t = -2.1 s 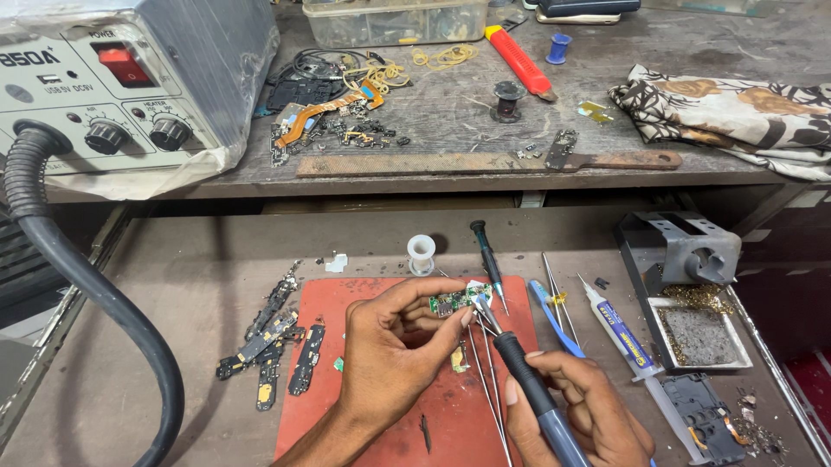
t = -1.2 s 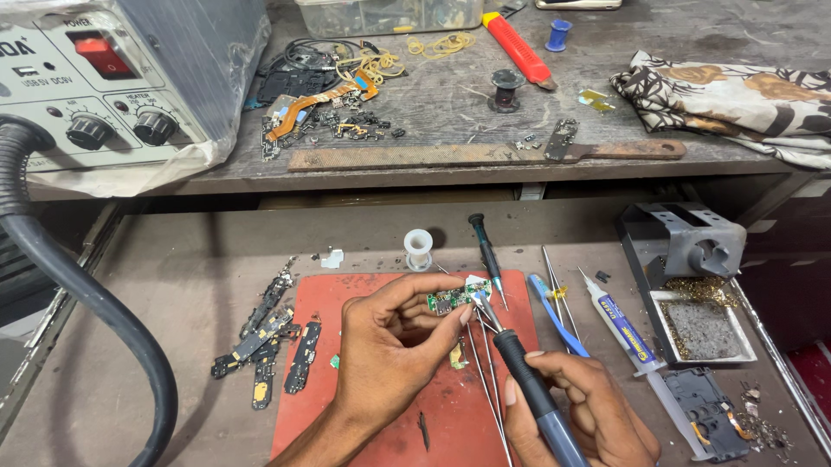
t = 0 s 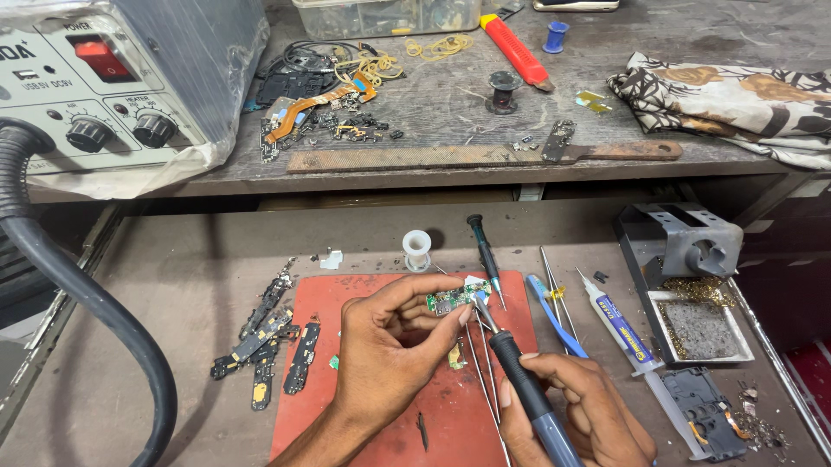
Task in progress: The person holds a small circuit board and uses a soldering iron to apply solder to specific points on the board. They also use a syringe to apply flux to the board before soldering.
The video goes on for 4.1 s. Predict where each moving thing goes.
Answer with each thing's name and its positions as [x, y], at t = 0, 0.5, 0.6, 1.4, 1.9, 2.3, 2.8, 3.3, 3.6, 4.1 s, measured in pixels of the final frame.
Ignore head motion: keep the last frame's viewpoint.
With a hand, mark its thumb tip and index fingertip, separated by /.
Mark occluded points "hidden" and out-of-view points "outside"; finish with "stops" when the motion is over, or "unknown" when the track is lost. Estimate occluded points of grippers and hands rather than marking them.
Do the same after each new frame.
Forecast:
soldering iron with black and blue handle: [525, 381] [532, 382] [539, 384] [541, 385] [536, 383] stops
right hand: [509, 381]/[527, 355] [521, 381]/[542, 359] [530, 386]/[554, 363] [527, 393]/[547, 373] [523, 390]/[537, 369] [521, 387]/[535, 365] stops

